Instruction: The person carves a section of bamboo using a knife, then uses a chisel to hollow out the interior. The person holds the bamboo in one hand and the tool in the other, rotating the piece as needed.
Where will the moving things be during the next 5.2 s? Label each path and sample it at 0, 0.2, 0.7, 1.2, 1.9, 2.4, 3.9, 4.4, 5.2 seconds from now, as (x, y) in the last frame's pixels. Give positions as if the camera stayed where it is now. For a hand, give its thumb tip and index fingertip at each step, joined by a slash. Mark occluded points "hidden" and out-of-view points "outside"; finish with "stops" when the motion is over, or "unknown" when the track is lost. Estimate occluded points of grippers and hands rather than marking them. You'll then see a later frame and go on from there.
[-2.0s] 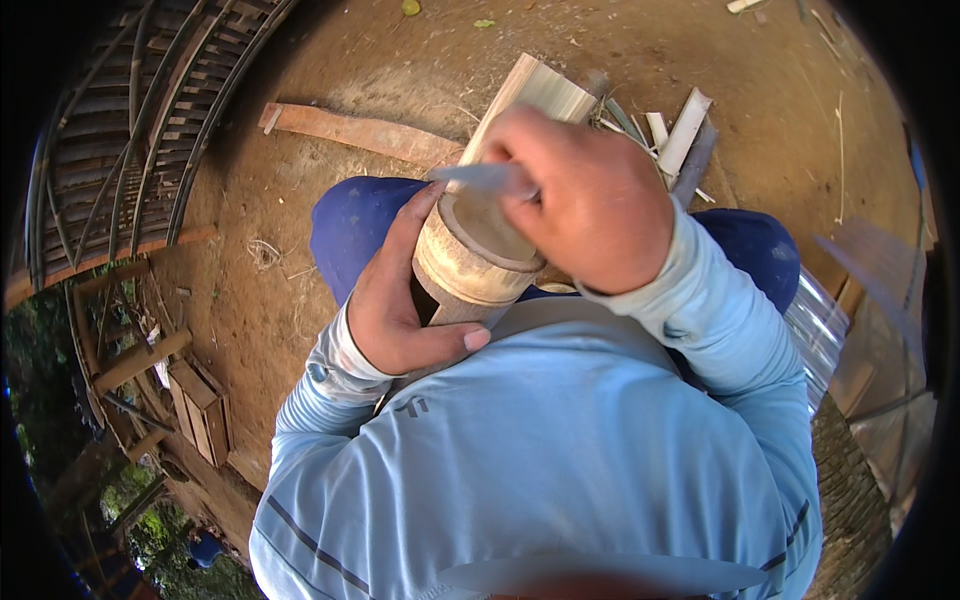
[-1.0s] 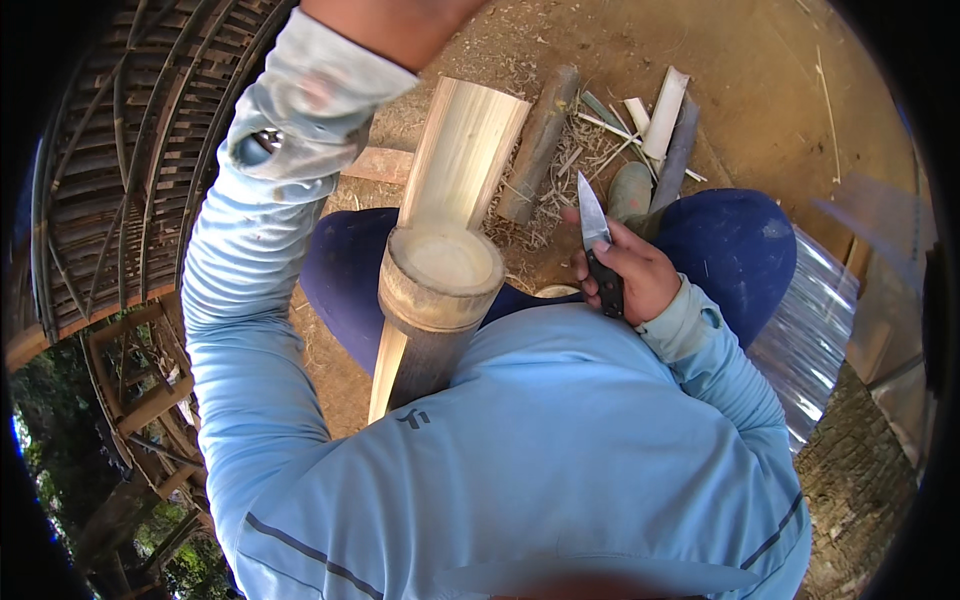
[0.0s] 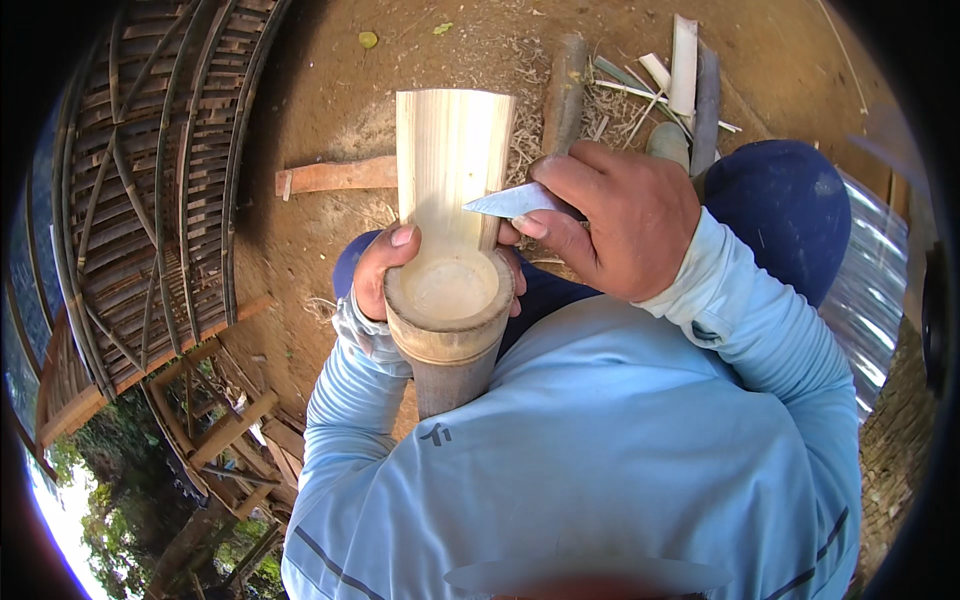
long carved bamboo section: (450, 322) (448, 319) (452, 324) (459, 322) (467, 321) (471, 321) (461, 312) (467, 330) (472, 316)
small black-handled knife: (533, 201) (586, 20) (533, 216) (530, 192) (517, 201) (526, 111) outside (632, 3) (620, 27)
left hand: (383, 229)/(513, 232) (376, 230)/(508, 232) (391, 231)/(518, 243) (397, 233)/(509, 234) (397, 237)/(483, 226) (396, 244)/(477, 221) (461, 161)/(454, 29) (424, 133)/(433, 79) (395, 86)/(537, 86)
right hand: (531, 212)/(557, 181) (604, 60)/(611, 63) (532, 225)/(563, 199) (531, 205)/(571, 188) (516, 216)/(551, 191) (532, 139)/(574, 121) outside (579, 37)/(571, 34) (571, 63)/(566, 62)

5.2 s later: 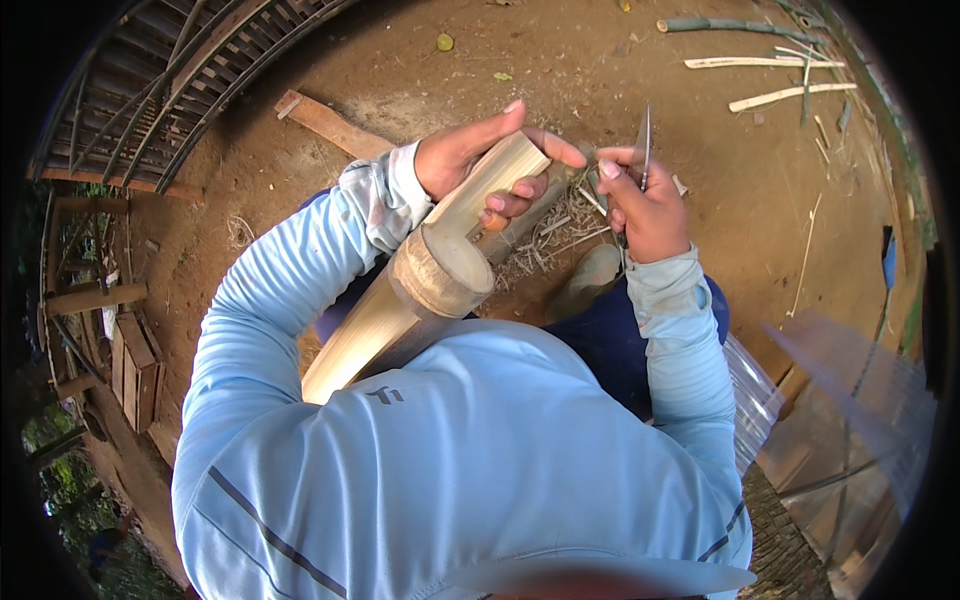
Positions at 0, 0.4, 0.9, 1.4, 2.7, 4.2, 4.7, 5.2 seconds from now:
long carved bamboo section: (425, 285) (426, 282) (426, 284) (418, 288) (416, 270) (409, 250) (417, 259) (410, 264)
small black-handled knife: (645, 162) (642, 164) (636, 168) (626, 171) (534, 180) (599, 142) (637, 149) (613, 157)
left hand: (516, 103)/(580, 163) (499, 112)/(537, 154) (488, 104)/(566, 134) (499, 134)/(539, 180) (513, 176)/(499, 171) (480, 102)/(483, 148) (479, 164)/(503, 112) (494, 161)/(485, 77)
right hand: (602, 164)/(596, 161) (599, 170)/(594, 167) (595, 175)/(591, 171) (587, 182)/(584, 174) (546, 168)/(531, 136) (588, 158)/(587, 140) (619, 163)/(617, 142) (592, 174)/(589, 153)

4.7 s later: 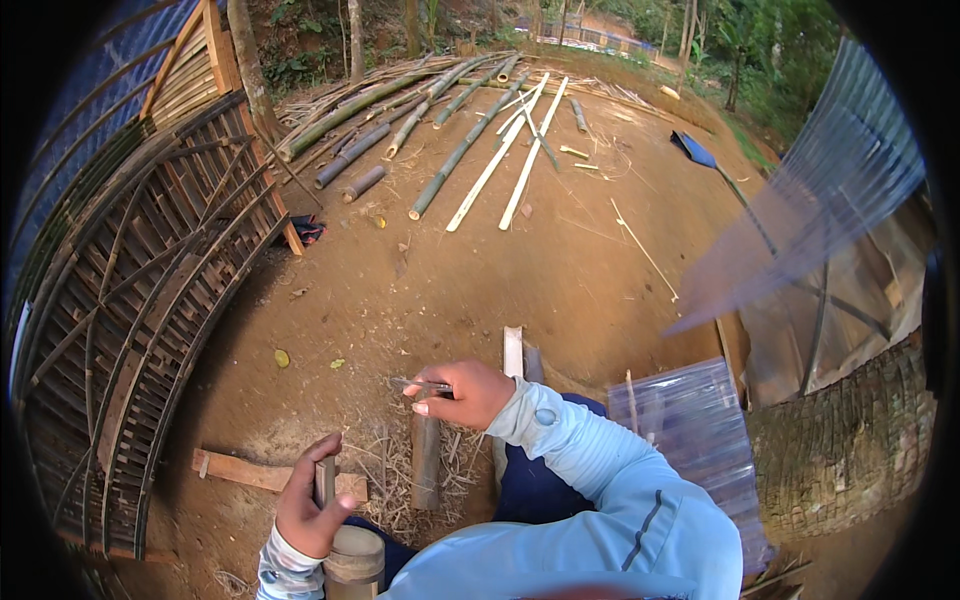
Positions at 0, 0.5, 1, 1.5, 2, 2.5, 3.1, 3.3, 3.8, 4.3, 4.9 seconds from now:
long carved bamboo section: (351, 558) (354, 561) (330, 566) (330, 570) (313, 577) outside outside outside outside outside (185, 520)
small black-handled knife: (426, 387) (419, 403) (427, 386) (388, 414) (294, 424) (301, 429) (329, 432) (321, 430) (310, 445) (313, 349) (362, 324)
left hand: (340, 486)/(332, 441) (348, 476)/(309, 417) (313, 498)/(336, 473) (293, 488)/(334, 489) (231, 540)/(234, 515) outside outside outside outside unknown
right hand: (421, 409)/(413, 392) (414, 429)/(405, 413) (417, 419)/(408, 410) (373, 450)/(368, 433) (286, 466)/(298, 440) (289, 461)/(291, 446) (317, 438)/(308, 441) (306, 446)/(299, 442) (297, 479)/(302, 467) (299, 375)/(273, 359) (354, 349)/(359, 327)

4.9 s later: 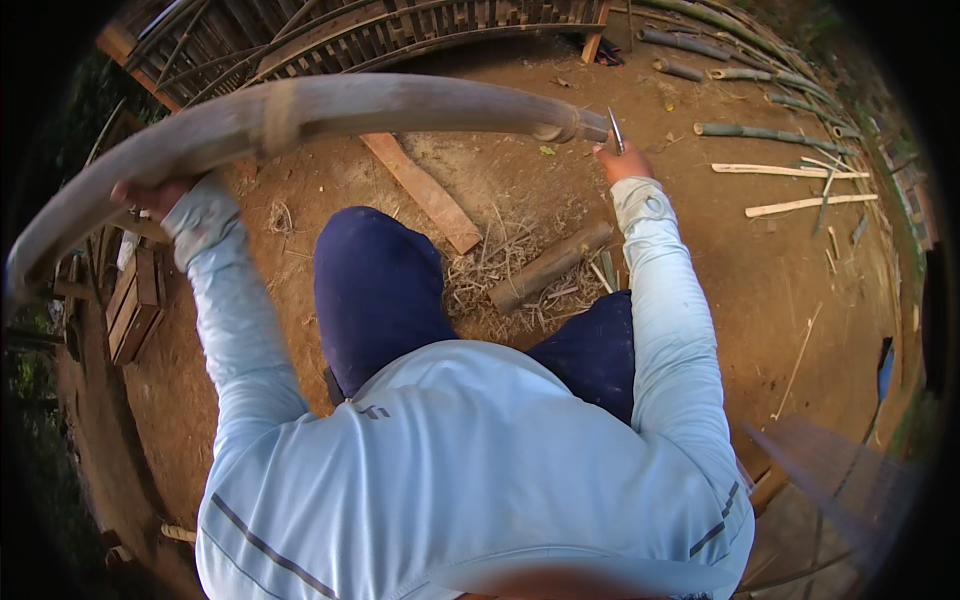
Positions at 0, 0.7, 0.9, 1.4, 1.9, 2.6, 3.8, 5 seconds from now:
long carved bamboo section: (330, 108) (266, 107) (292, 87) (394, 146) (459, 108) (505, 127) (551, 149) (558, 180)
small black-handled knife: (617, 138) hidden hidden hidden hidden (568, 158) (627, 136) (597, 195)
left hand: (120, 200)/(144, 137) (489, 91)/(456, 92) (522, 93)/(486, 87) (177, 196)/(222, 124) (51, 307)/(53, 177) (218, 214)/(230, 147) (254, 290)/(269, 279) (376, 325)/(369, 253)
right hand: (594, 146)/(610, 139) (553, 158)/(581, 99) (570, 143)/(602, 93) (645, 209)/(667, 161) (678, 181)/(719, 148) (539, 127)/(545, 134) (601, 129)/(613, 137) (595, 177)/(572, 189)

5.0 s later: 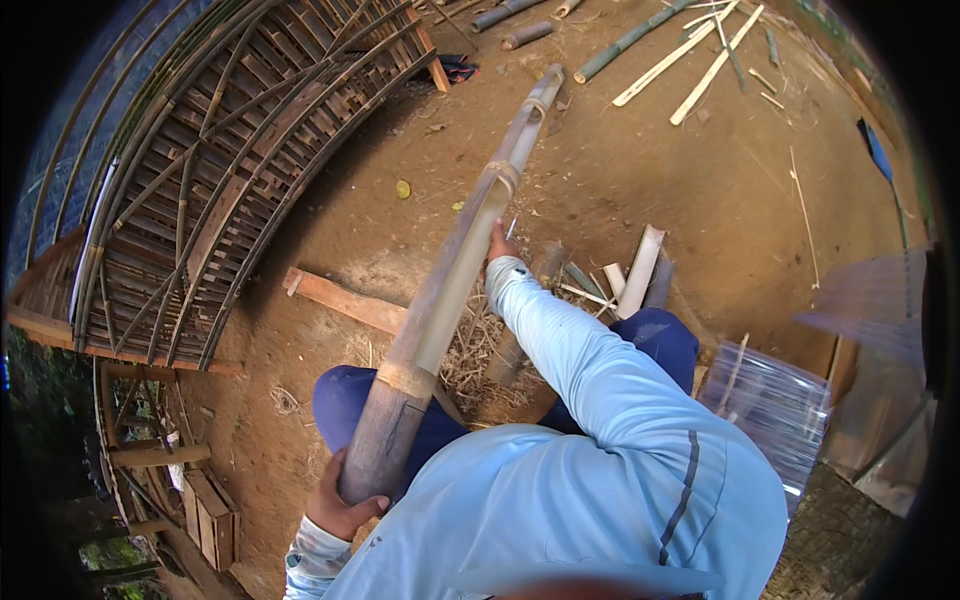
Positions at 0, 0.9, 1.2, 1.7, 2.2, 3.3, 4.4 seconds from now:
long carved bamboo section: (458, 262) (435, 273) (417, 282) (398, 287) (394, 291) (358, 322) (359, 319)
small black-handled knife: (510, 231) (470, 265) (451, 272) (434, 265) (442, 265) (450, 275) (497, 351)
left hand: (384, 503)/(345, 447) (341, 486)/(330, 449) (303, 466)/(337, 442) (270, 454)/(316, 436) (280, 496)/(270, 450) (340, 476)/(269, 446) (323, 487)/(249, 461)
right hand: (496, 218)/(487, 240) (434, 274)/(437, 268) (418, 278)/(454, 251) (395, 277)/(442, 247) (408, 272)/(434, 252) (428, 288)/(439, 276) (505, 354)/(499, 337)

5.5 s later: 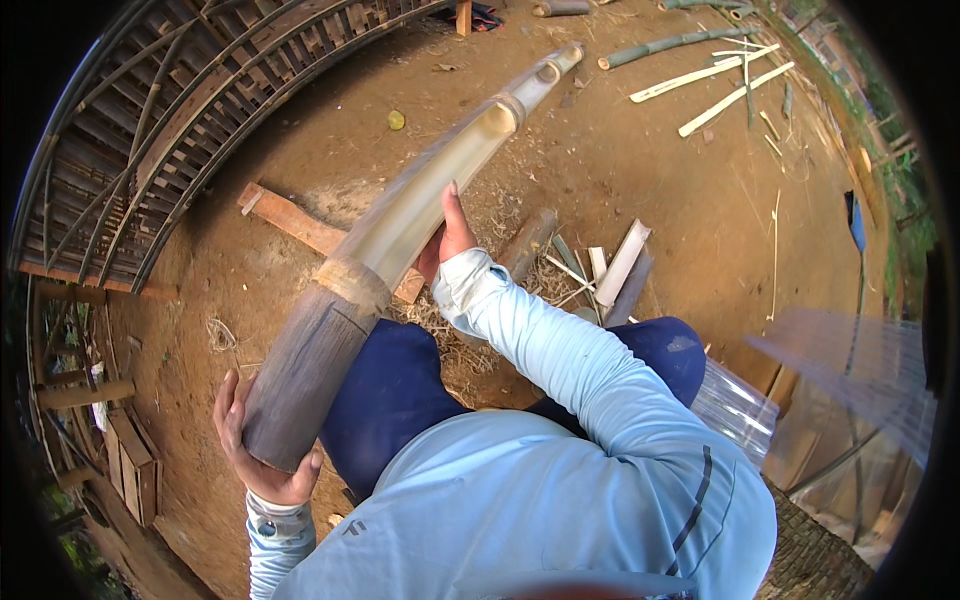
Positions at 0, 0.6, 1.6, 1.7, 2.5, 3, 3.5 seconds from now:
long carved bamboo section: (413, 202) (433, 229) (490, 218) (473, 235) (406, 234) (406, 153) (407, 203)
left hand: (331, 466)/(221, 396) (299, 473)/(309, 478) (396, 444)/(392, 442) (378, 452)/(374, 449) (323, 467)/(218, 436) (206, 408)/(204, 372) (316, 479)/(203, 446)
right hand: (456, 185)/(418, 189) (481, 217)/(482, 220) (522, 207)/(512, 206) (499, 214)/(487, 211) (743, 298)/(745, 285) (598, 405)/(618, 407) (590, 382)/(586, 386)

